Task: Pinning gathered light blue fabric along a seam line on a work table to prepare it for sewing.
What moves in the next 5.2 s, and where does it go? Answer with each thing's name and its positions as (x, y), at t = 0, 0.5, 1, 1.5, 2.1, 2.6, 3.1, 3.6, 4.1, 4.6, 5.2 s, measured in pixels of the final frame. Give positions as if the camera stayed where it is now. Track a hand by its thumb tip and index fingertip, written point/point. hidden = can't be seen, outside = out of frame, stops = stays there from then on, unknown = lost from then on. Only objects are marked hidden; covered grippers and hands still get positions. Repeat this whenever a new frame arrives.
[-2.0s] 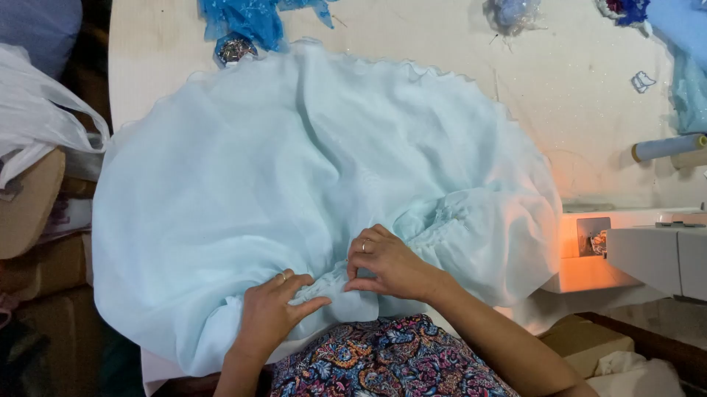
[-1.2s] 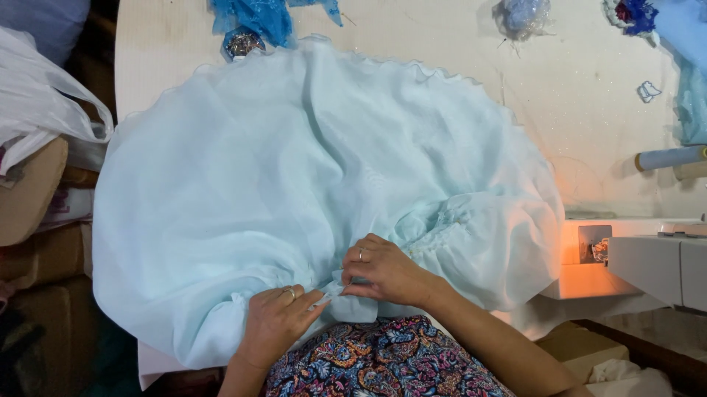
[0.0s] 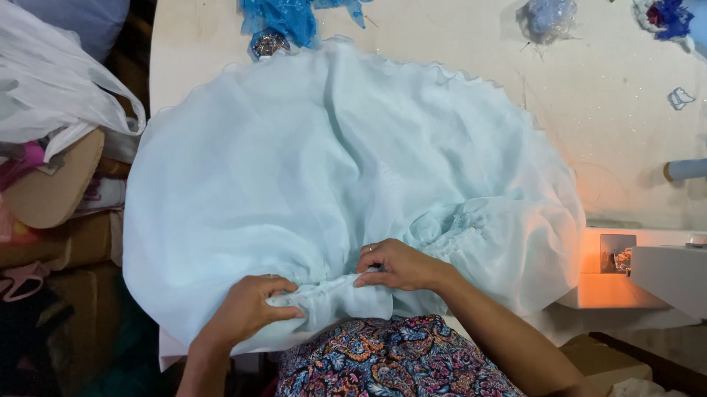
left hand: (303, 317)/(298, 295) (320, 317)/(290, 262) (349, 300)/(341, 285) (347, 304)/(339, 290) (345, 309)/(340, 297) (346, 310)/(342, 298) (349, 313)/(342, 298) (350, 312)/(341, 298) (349, 312)/(340, 297) (346, 313)/(340, 295) (341, 302)/(343, 297)
right hand: (357, 286)/(360, 284) (351, 290)/(354, 286) (355, 294)/(352, 288) (355, 301)/(358, 290) (356, 301)/(358, 297) (357, 306)/(359, 295) (356, 317)/(360, 299) (355, 307)/(357, 301) (357, 298)/(357, 289) (351, 293)/(357, 286) (351, 294)/(359, 285)

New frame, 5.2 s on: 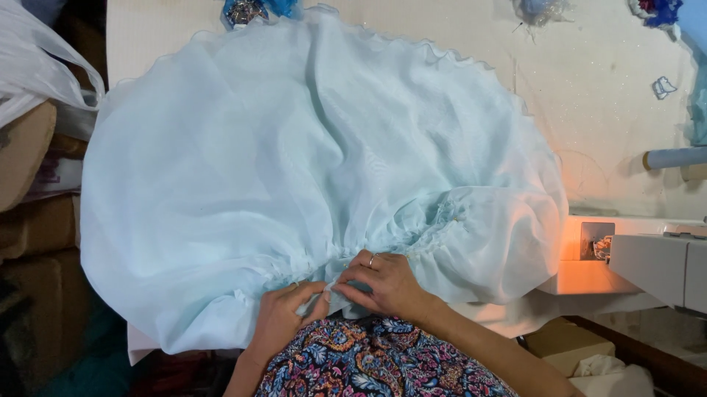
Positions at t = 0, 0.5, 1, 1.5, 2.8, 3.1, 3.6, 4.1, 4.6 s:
left hand: (325, 295)/(327, 289) (321, 294)/(325, 285) (328, 298)/(327, 288) (322, 294)/(325, 289) (335, 319)/(330, 293) (334, 321)/(327, 297) (334, 319)/(321, 295) (335, 314)/(321, 311) (332, 317)/(321, 315)
right hand: (335, 287)/(343, 277) (335, 317)/(345, 299) (338, 315)/(342, 290) (337, 309)/(348, 298) (338, 304)/(340, 298) (337, 304)/(344, 297) (339, 311)/(345, 304) (338, 305)/(342, 296) (387, 312)/(394, 262)

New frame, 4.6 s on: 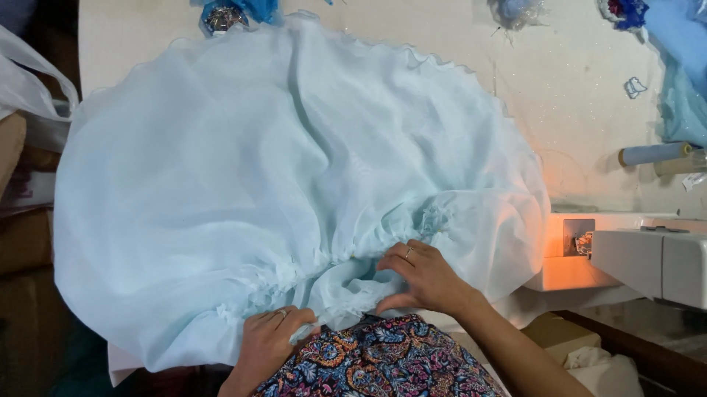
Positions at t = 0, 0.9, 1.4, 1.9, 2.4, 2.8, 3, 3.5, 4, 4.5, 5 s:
light blue gathered fabric skirt: (296, 187) (299, 192) (294, 203) (294, 203) (289, 196) (286, 197) (283, 196) (286, 194) (290, 194) (367, 184) (316, 214)
left hand: (321, 324)/(311, 323) (311, 306)/(312, 293) (309, 304)/(310, 297) (307, 303)/(311, 303) (306, 302)/(305, 302) (314, 315)/(315, 319) (314, 321)/(315, 319) (310, 329)/(313, 322) (313, 334)/(331, 328) (249, 371)/(239, 362) (45, 321)/(4, 319)
right hand: (376, 316)/(382, 266) (395, 237)/(378, 228) (315, 303)/(308, 292) (309, 298)/(306, 291) (310, 308)/(302, 306) (310, 304)/(304, 296) (310, 304)/(305, 296) (315, 321)/(304, 309) (345, 243)/(331, 235) outside outside

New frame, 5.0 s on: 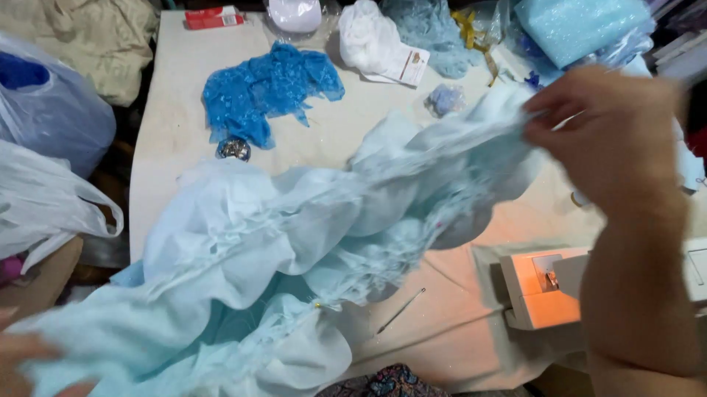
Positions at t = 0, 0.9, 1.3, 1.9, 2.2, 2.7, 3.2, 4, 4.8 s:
left hand: (104, 371)/(76, 372) (328, 334)/(314, 304) (327, 325)/(317, 320) (324, 333)/(325, 331) (326, 334)/(326, 333) (327, 341)/(326, 341) (316, 338)/(324, 335) (308, 337)/(316, 308) (292, 340)/(296, 319)
right hand: (528, 121)/(531, 103) (345, 320)/(344, 305) (350, 318)/(348, 312) (353, 337)/(358, 333) (353, 340)/(359, 336) (347, 335)/(349, 327) (351, 333)/(355, 330) (347, 333)/(349, 325) (325, 325)/(331, 318)

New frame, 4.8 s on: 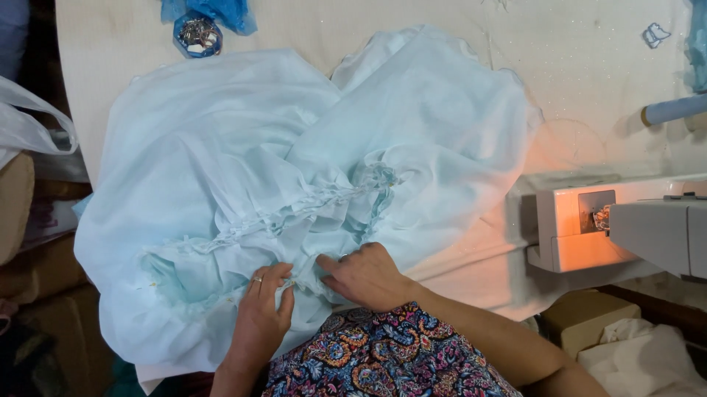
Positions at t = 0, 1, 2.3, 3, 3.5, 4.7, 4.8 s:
light blue gathered fabric skirt: (300, 196) (300, 198) (284, 205) (289, 207) (285, 208) stops
left hand: (287, 289)/(292, 267) (292, 294)/(287, 274) (278, 322)/(275, 318) (307, 345)/(289, 339) (330, 311)/(312, 271) (324, 308)/(321, 312) (325, 310)/(318, 313)
right hand: (325, 274)/(332, 265) (316, 289)/(314, 281) outside/(395, 375) (371, 267)/(372, 261) (385, 264)/(377, 260) (388, 259)/(383, 252) (388, 259)/(383, 252)

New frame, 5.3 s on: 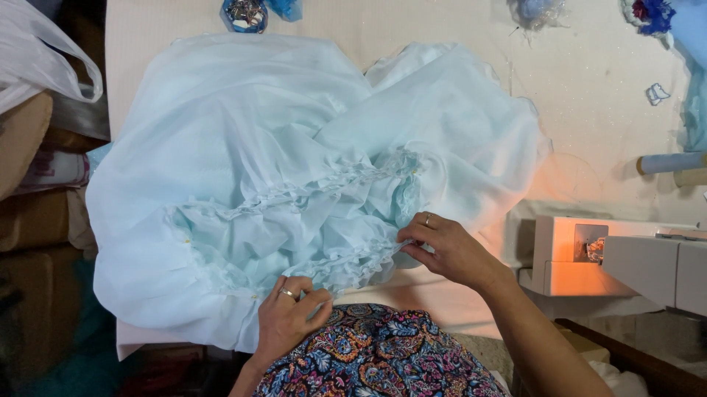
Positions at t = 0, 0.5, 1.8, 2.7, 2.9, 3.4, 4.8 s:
left hand: (327, 294)/(325, 299) (321, 292)/(321, 283) (321, 298)/(319, 300) (326, 289)/(325, 289) (330, 287)/(328, 287) (328, 281)/(327, 279) (330, 289)/(334, 279)
right hand: (403, 248)/(399, 241) (403, 250)/(398, 240) (405, 256)/(401, 244) (408, 259)/(405, 248) (409, 259)/(407, 248) (414, 260)/(413, 247) (404, 243)/(423, 227)

